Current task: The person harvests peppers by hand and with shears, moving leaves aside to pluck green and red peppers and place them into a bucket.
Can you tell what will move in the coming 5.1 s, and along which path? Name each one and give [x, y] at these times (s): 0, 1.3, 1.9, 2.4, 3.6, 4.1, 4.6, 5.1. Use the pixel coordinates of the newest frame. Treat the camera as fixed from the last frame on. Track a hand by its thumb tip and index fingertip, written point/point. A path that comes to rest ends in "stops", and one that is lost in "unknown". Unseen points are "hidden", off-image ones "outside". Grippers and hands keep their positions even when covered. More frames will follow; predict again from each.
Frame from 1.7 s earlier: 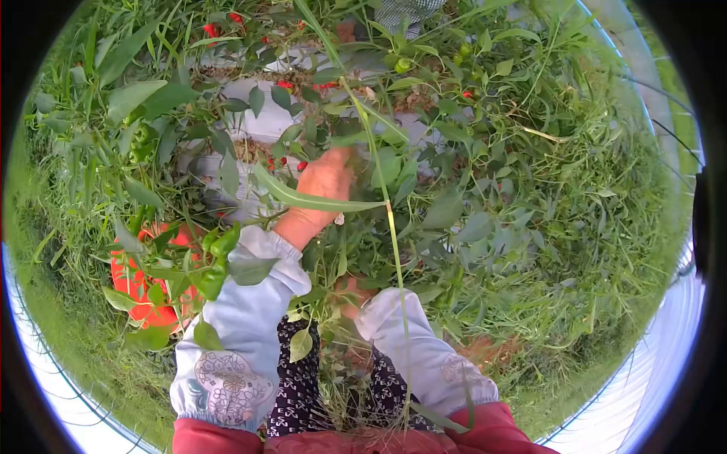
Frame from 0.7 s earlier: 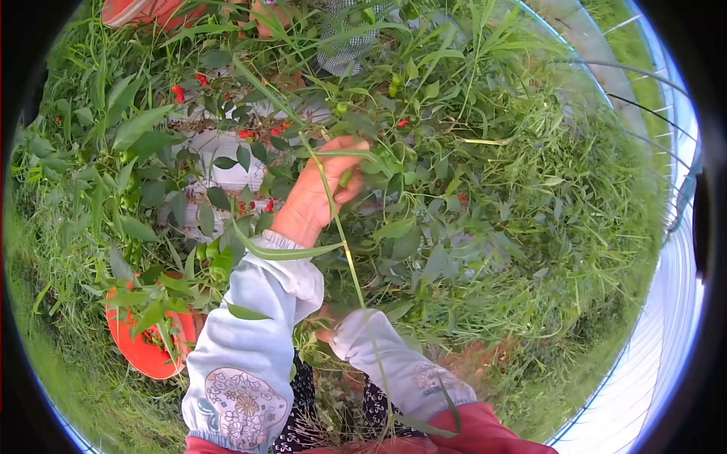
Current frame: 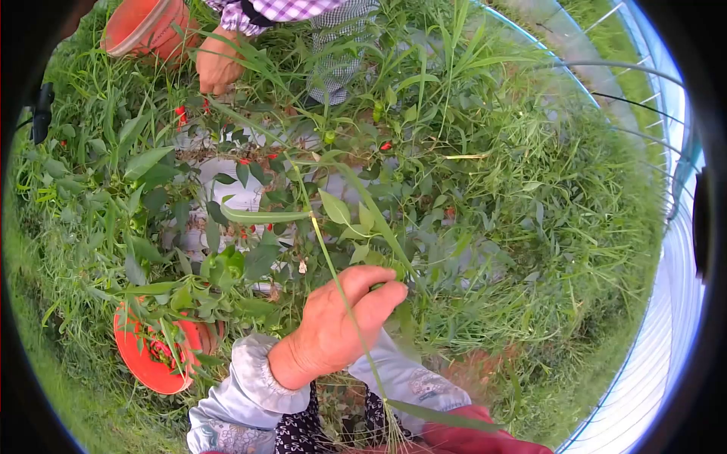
small green pepper: hidden [371, 224] [342, 195] hidden hidden hidden [414, 173] [399, 186]
leafy pepper plant: [369, 244] [352, 297] [338, 296] [349, 318] [342, 293] [346, 284] [334, 297] [333, 297]
left hand: [382, 302]/[401, 291] [384, 235]/[390, 229] [354, 204]/[363, 193] [372, 273]/[375, 264] [365, 339]/[378, 325] [363, 329]/[377, 308] [418, 179]/[419, 172] [390, 190]/[391, 180]
right hand: [316, 338]/[315, 333] [355, 309]/[359, 285] [347, 313]/[362, 276] [345, 322]/[351, 289] [350, 299]/[336, 287] [340, 305]/[337, 291] [335, 321]/[343, 301] [329, 323]/[334, 296]

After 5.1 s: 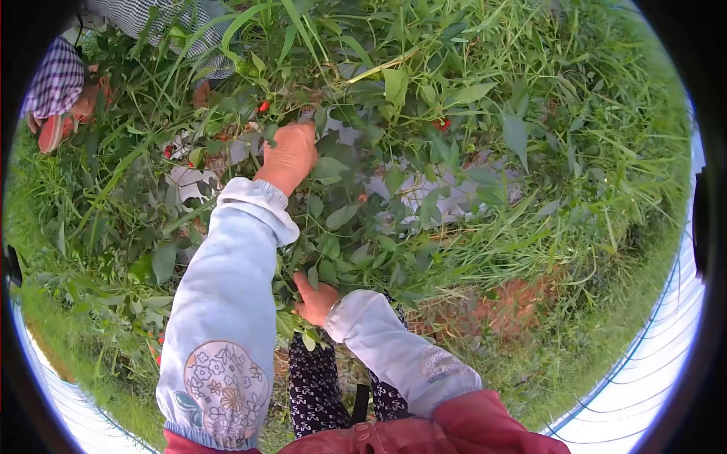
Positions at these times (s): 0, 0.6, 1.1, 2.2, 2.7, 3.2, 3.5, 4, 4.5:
small green pepper: [288, 148] [282, 171] [288, 134] hidden [191, 94] hidden hidden hidden hidden
left hand: [305, 146]/[304, 132] [295, 177]/[292, 161] [293, 132]/[291, 113] [309, 179]/[317, 157] [207, 95]/[206, 84] [255, 85]/[247, 70] [227, 102]/[226, 102] [263, 85]/[266, 83] [255, 84]/[257, 76]

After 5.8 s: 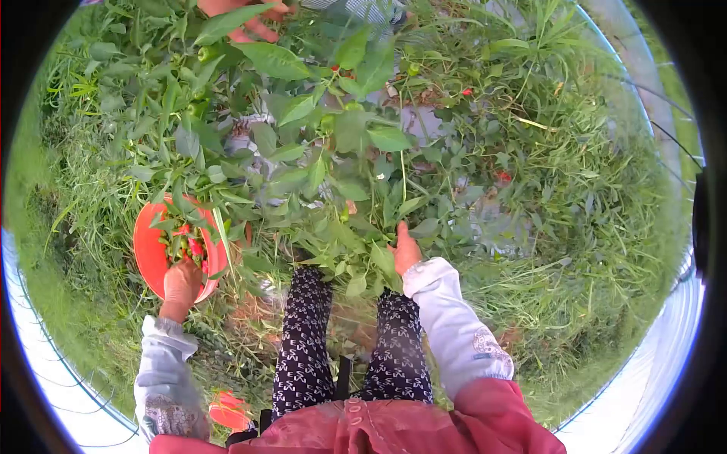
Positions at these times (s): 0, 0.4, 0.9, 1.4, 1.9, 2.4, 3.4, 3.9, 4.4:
handful of green peppers: hidden hidden hidden hidden hidden [418, 244] [404, 281] [388, 117] hidden
leafy pepper plant: [361, 233] [373, 242] [382, 238] [369, 237] [356, 237] [402, 254] [378, 249] [369, 229] [355, 223]
left hand: [205, 280]/[200, 274] [359, 268]/[357, 261] [374, 300]/[389, 292] [369, 299]/[383, 287] [320, 138]/[315, 114] [372, 255]/[388, 232] [376, 258]/[390, 235] [364, 259]/[378, 238] [357, 258]/[375, 238]
right hand: [382, 241]/[392, 228] [384, 236]/[386, 219] [390, 240]/[386, 224] [386, 238]/[385, 224] [384, 238]/[380, 225] [416, 242]/[437, 217] [403, 281]/[400, 269] [381, 124]/[381, 121] [361, 119]/[376, 122]

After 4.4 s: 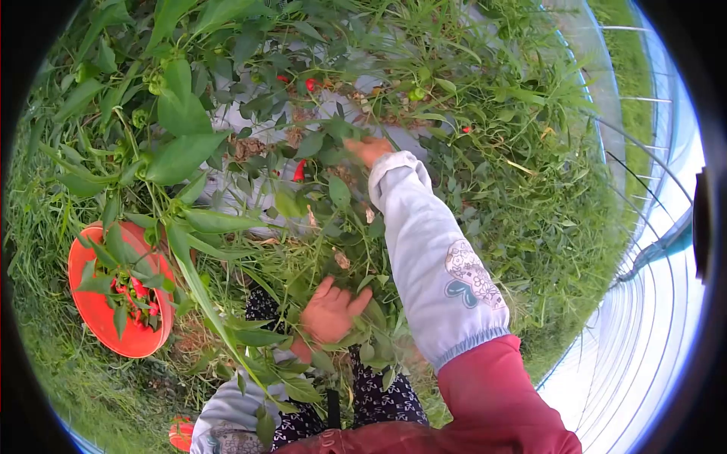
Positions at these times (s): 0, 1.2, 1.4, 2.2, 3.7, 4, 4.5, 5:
handful of green peppers: hidden hidden hidden [409, 170] hidden hidden hidden [318, 212]
red pepper: [300, 171] [300, 171] [300, 171] [300, 171] [300, 171] [291, 214] [292, 214] hidden
left hand: [351, 310]/[371, 290] [357, 308]/[377, 286] [358, 306]/[377, 285] [358, 308]/[379, 288] [275, 214]/[271, 207] [286, 241]/[285, 236] [296, 257]/[295, 256] [292, 225]/[305, 202]
right hand: [346, 144]/[357, 147] [336, 163]/[339, 144] [336, 164]/[340, 146] [417, 139]/[408, 136] [301, 238]/[304, 229] [296, 218]/[300, 217] [304, 228]/[305, 226] [305, 217]/[306, 218]

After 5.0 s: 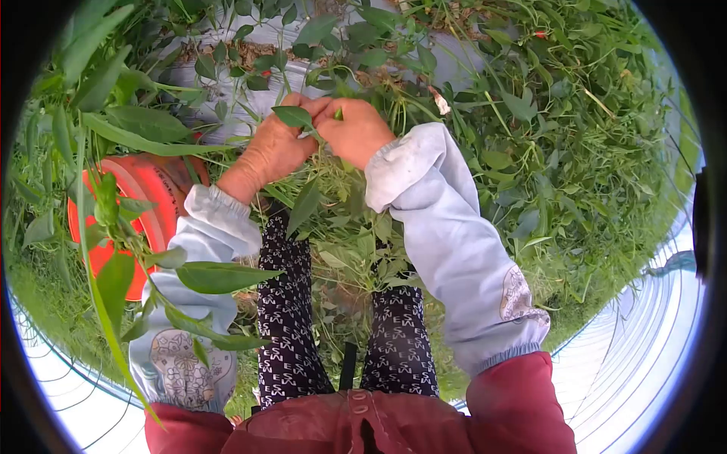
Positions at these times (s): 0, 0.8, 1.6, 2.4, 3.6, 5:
handful of green peppers: [338, 115] [368, 109] [373, 181] hidden hidden hidden
tall leafy pepper plant: [91, 142] [91, 142] [91, 142] [91, 142] outside hidden
left hand: [304, 133]/[322, 103] [277, 205]/[289, 189] [325, 261]/[338, 214] [112, 271]/[108, 257] [114, 66]/[112, 22] [91, 222]/[98, 211]
right hand: [320, 121]/[322, 124] [332, 76]/[317, 77] [315, 144]/[311, 140] [102, 288]/[117, 244] [81, 189]/[104, 69] [75, 291]/[80, 207]

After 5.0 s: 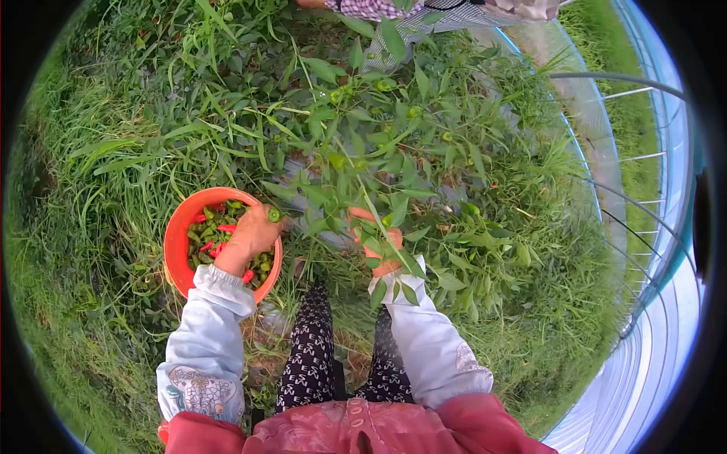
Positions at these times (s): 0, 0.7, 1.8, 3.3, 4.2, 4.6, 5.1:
long green peppers: hidden hidden hidden hidden [383, 221] [382, 194] [363, 198]
tall leafy pepper plant: [358, 159] [349, 149] [350, 158] [370, 135] [382, 146] [385, 97] [385, 97]
left hand: [283, 221]/[275, 219] [310, 229]/[313, 209] [332, 245]/[328, 233] [335, 124]/[327, 115] [410, 206]/[412, 200] [391, 210]/[396, 190] [390, 207]/[390, 187]
right hand: [376, 227]/[359, 210] [375, 213]/[370, 198] [344, 226]/[341, 209] [327, 213]/[327, 199] [326, 263]/[326, 245] [420, 282]/[406, 285] [399, 228]/[389, 218]

